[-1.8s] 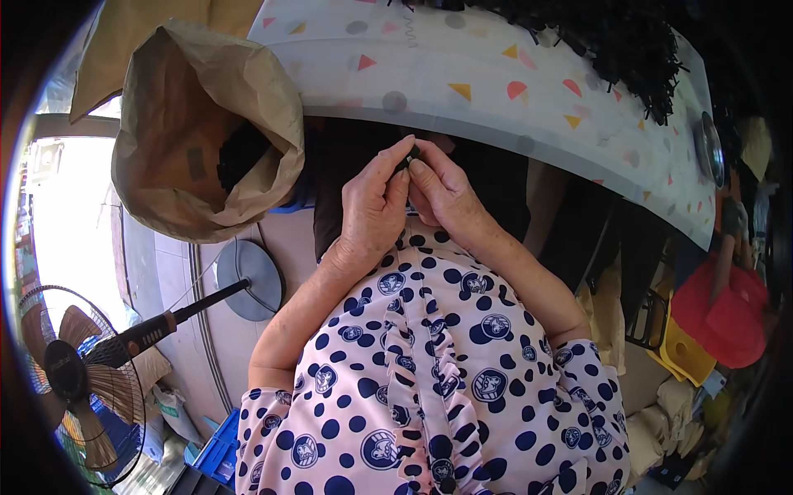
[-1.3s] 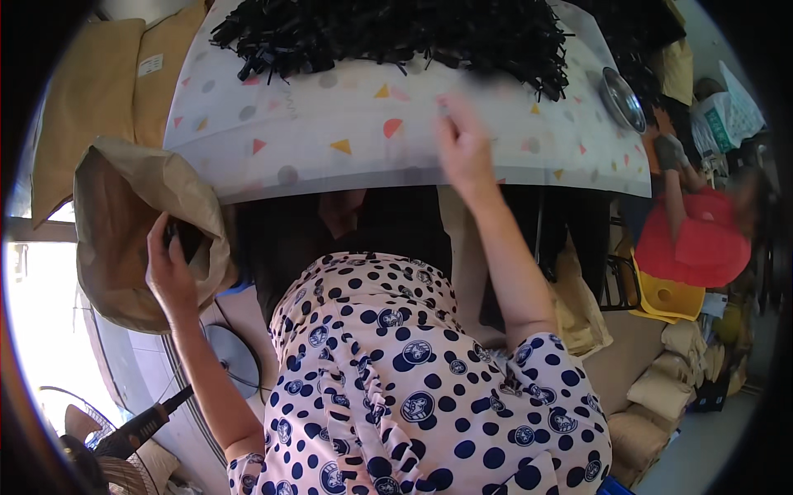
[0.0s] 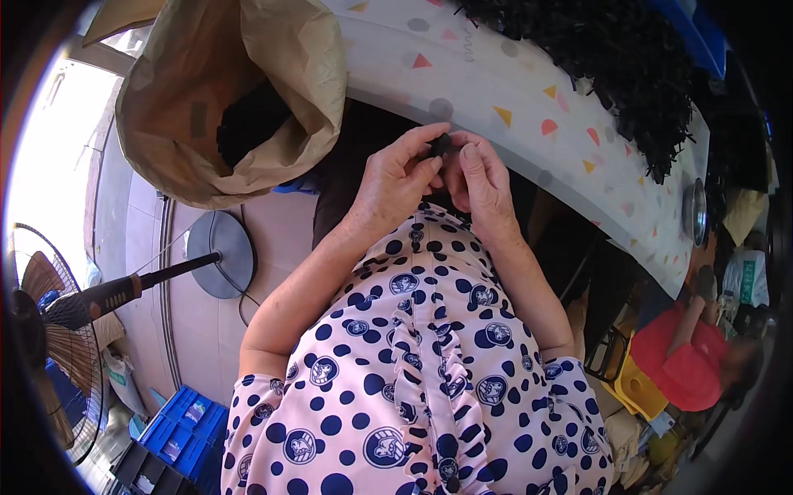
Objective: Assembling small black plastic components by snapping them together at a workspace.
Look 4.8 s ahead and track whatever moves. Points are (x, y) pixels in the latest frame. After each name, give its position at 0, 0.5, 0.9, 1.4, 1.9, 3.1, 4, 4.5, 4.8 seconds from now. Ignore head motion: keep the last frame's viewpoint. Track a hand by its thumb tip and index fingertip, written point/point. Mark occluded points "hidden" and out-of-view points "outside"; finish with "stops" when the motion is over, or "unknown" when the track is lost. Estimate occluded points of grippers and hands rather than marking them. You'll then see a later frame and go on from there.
small black plastic part: (439, 146) (438, 153) (433, 159) (416, 139) (436, 166) (258, 108) hidden hidden hidden
small black plastic part: hidden hidden hidden hidden hidden (567, 40) (472, 107) (435, 169) (427, 169)
left hand: (437, 163)/(445, 132) (433, 169)/(444, 138) (422, 167)/(442, 143) (410, 141)/(418, 114) (436, 184)/(446, 148) (268, 114)/(261, 92) (451, 154)/(427, 91) (445, 189)/(443, 158) (436, 186)/(437, 160)
right hand: (465, 147)/(451, 143) (447, 155)/(432, 144) (434, 161)/(427, 147) (456, 152)/(449, 144) (446, 165)/(442, 170) (553, 38)/(563, 34) (508, 117)/(504, 111) (449, 176)/(450, 163) (446, 177)/(436, 180)

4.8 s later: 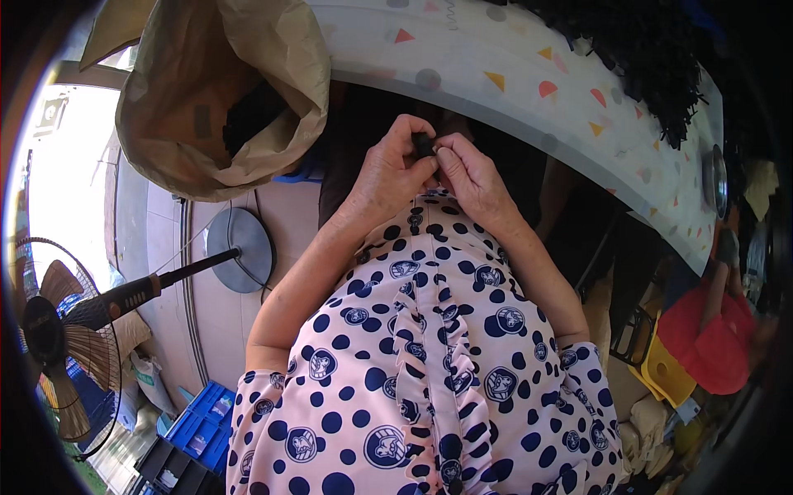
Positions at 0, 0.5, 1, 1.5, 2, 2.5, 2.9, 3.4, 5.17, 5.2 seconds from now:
small black plastic part: (423, 145) (414, 146) (392, 136) (435, 165) (425, 138) (422, 147) (314, 91) hidden hidden hidden
thin metal pick tool: hidden hidden hidden (461, 138) hidden hidden hidden (599, 55) hidden hidden
left hand: (434, 161)/(432, 135) (416, 152)/(417, 129) (387, 133)/(394, 102) (427, 162)/(452, 140) (421, 157)/(428, 120) (416, 162)/(427, 124) (316, 107)/(317, 73) (325, 84)/(320, 59) (443, 150)/(455, 121) (441, 150)/(455, 121)
right hand: (442, 151)/(433, 155) (421, 149)/(418, 153) (425, 146)/(414, 142) (447, 159)/(430, 149) (447, 143)/(422, 132) (428, 151)/(412, 139) (496, 68)/(503, 52) (585, 57)/(583, 67) (453, 146)/(443, 123) (453, 146)/(442, 123)

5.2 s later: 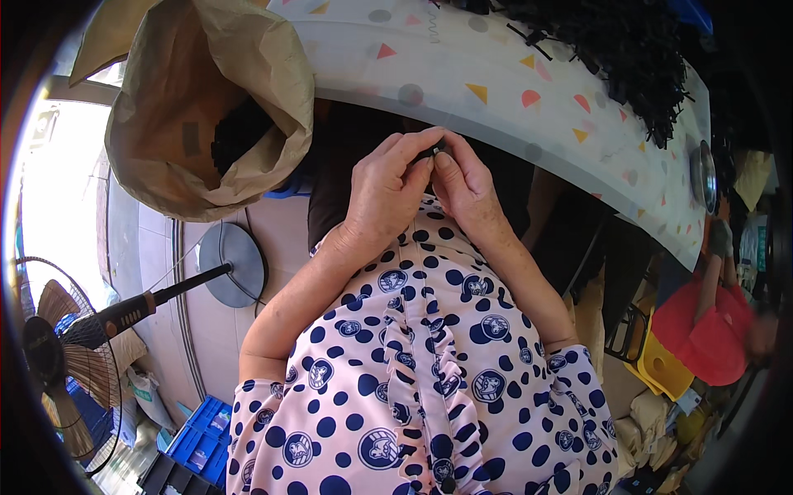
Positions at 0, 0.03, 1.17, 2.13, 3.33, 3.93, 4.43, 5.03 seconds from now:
small black plastic part: (431, 150) (432, 150) (425, 169) (326, 108) hidden hidden hidden hidden
small black plastic part: hidden hidden hidden hidden (415, 144) (420, 160) (399, 144) (422, 171)
left hand: (427, 164)/(438, 135) (425, 164)/(438, 135) (426, 185)/(433, 151) (337, 121)/(328, 94) (425, 156)/(420, 127) (423, 176)/(423, 148) (413, 150)/(402, 131) (415, 164)/(439, 140)
right hand: (437, 159)/(426, 136) (437, 159)/(426, 137) (433, 164)/(434, 166) (469, 98)/(473, 89) (441, 168)/(437, 164) (435, 163)/(428, 165) (435, 157)/(424, 156) (436, 158)/(420, 147)

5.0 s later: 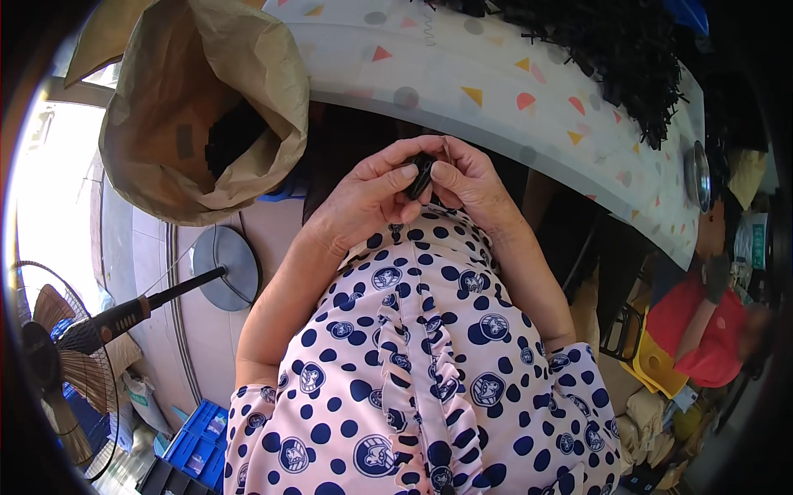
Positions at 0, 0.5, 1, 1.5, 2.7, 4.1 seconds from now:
small black plastic part: (419, 174) (424, 166) (420, 155) (398, 130) hidden hidden
small black plastic part: hidden hidden hidden hidden (425, 106) (407, 164)
left hand: (412, 168)/(435, 144) (420, 179)/(431, 147) (414, 169)/(424, 139) (381, 141)/(394, 112) (439, 133)/(421, 89) (408, 178)/(408, 151)
right hand: (433, 162)/(417, 151) (438, 156)/(420, 151) (429, 158)/(412, 147) (413, 133)/(398, 121) (450, 98)/(448, 94) (418, 164)/(410, 167)

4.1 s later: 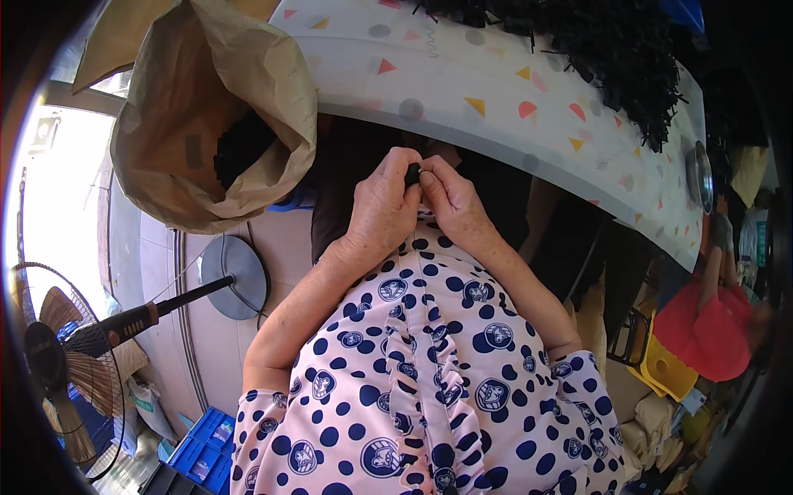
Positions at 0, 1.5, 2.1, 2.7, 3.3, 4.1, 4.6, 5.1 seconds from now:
small black plastic part: (413, 174) (423, 157) (420, 162) (225, 146) hidden hidden hidden hidden
small black plastic part: hidden hidden hidden hidden hidden (416, 147) (411, 161) (408, 163)
thin metal pick tool: hidden hidden hidden (551, 37) (535, 5) (446, 134) hidden hidden
left hand: (414, 189)/(413, 162) (415, 174)/(424, 145) (417, 172)/(427, 142) (226, 152)/(227, 126) (241, 154)/(248, 128) (423, 166)/(414, 130) (417, 176)/(416, 146) (406, 173)/(416, 142)
right hand: (423, 175)/(415, 177) (445, 157)/(422, 153) (426, 162)/(411, 149) (550, 42)/(552, 32) (516, 9)/(521, 9) (425, 143)/(418, 144) (426, 160)/(413, 141) (419, 167)/(410, 146)

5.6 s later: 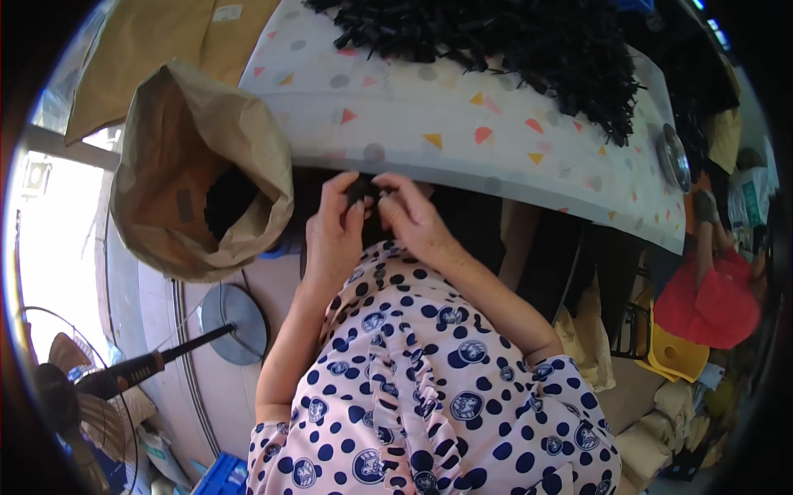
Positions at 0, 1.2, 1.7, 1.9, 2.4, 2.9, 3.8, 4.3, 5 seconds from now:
small black plastic part: (362, 191) (372, 212) (361, 208) (229, 189) hidden hidden hidden hidden hidden
small black plastic part: hidden hidden hidden hidden (494, 71) (390, 185) (384, 208) (361, 200) (395, 216)
thin metal pick tool: hidden hidden hidden hidden (480, 66) hidden hidden (411, 196) (413, 198)
left hand: (359, 205)/(353, 179) (381, 224)/(378, 202) (358, 217)/(353, 194) (241, 191)/(228, 173) (302, 182)/(288, 152) (403, 214)/(397, 172) (387, 222)/(383, 200) (359, 195)/(363, 179) (397, 227)/(406, 200)
right hand: (383, 201)/(376, 182) (385, 215)/(383, 219) (379, 211)/(376, 208) (469, 98)/(468, 84) (485, 73)/(479, 67) (401, 205)/(392, 199) (393, 210)/(390, 211) (397, 204)/(388, 203) (395, 214)/(392, 209)

